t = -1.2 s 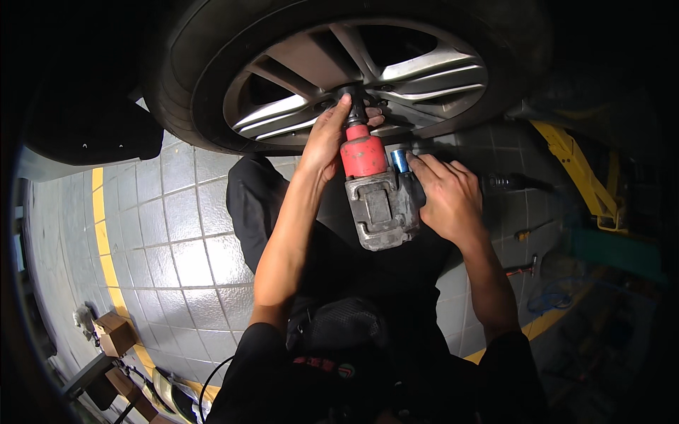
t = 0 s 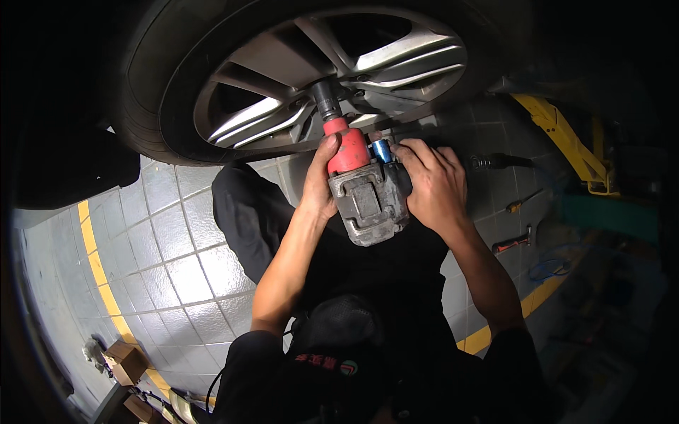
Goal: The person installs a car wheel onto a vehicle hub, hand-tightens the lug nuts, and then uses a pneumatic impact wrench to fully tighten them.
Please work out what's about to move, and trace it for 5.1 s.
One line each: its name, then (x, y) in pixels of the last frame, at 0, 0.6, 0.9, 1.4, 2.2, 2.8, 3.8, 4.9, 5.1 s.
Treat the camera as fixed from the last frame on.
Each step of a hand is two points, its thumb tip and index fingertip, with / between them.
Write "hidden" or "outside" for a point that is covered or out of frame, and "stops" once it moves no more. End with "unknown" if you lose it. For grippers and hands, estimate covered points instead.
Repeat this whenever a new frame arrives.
red and gray pneumatic impact wrench: (361, 182) (364, 208) (354, 190) (352, 183) (352, 198) (389, 179) (396, 173) (333, 190) (332, 190)
left hand: (326, 132)/(357, 130) (334, 139)/(351, 147) (324, 124)/(346, 128) (330, 146)/(345, 145) (322, 130)/(343, 142) (359, 103)/(387, 110) (373, 103)/(392, 106) (295, 117)/(322, 118) (304, 139)/(324, 142)
right hand: (417, 178)/(401, 152) (414, 203)/(398, 185) (399, 188)/(387, 169) (395, 181)/(386, 166) (399, 194)/(383, 169) (439, 180)/(423, 151) (447, 178)/(436, 150) (383, 187)/(366, 161) (385, 190)/(370, 164)

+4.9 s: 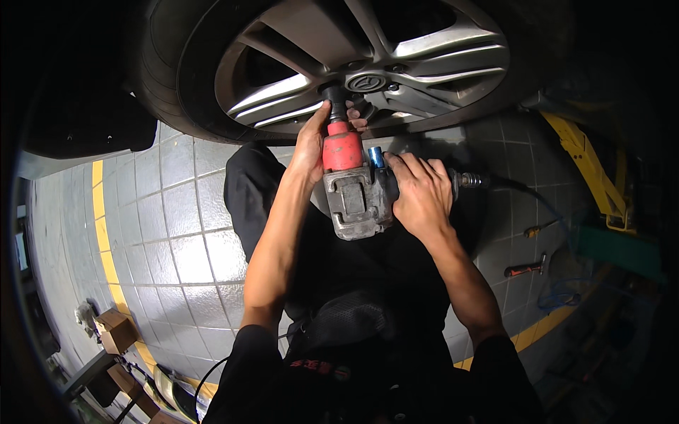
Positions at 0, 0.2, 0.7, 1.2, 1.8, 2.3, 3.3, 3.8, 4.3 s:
red and gray pneumatic impact wrench: (354, 181) (354, 182) (353, 185) (351, 186) (407, 181) (410, 175) (403, 173) (399, 207) (379, 237)
left hand: (324, 100)/(352, 105) (331, 122)/(351, 130) (335, 126)/(349, 132) (323, 102)/(347, 112) (390, 101)/(412, 116) (388, 117)/(404, 127) (394, 128)/(407, 140) (391, 164)/(398, 170) (367, 198)/(375, 192)
right hand: (408, 186)/(393, 156) (410, 190)/(397, 160) (405, 191)/(394, 165) (408, 193)/(392, 162) (453, 195)/(444, 164) (459, 181)/(451, 155) (445, 193)/(442, 158) (441, 218)/(436, 186) (472, 257)/(480, 229)

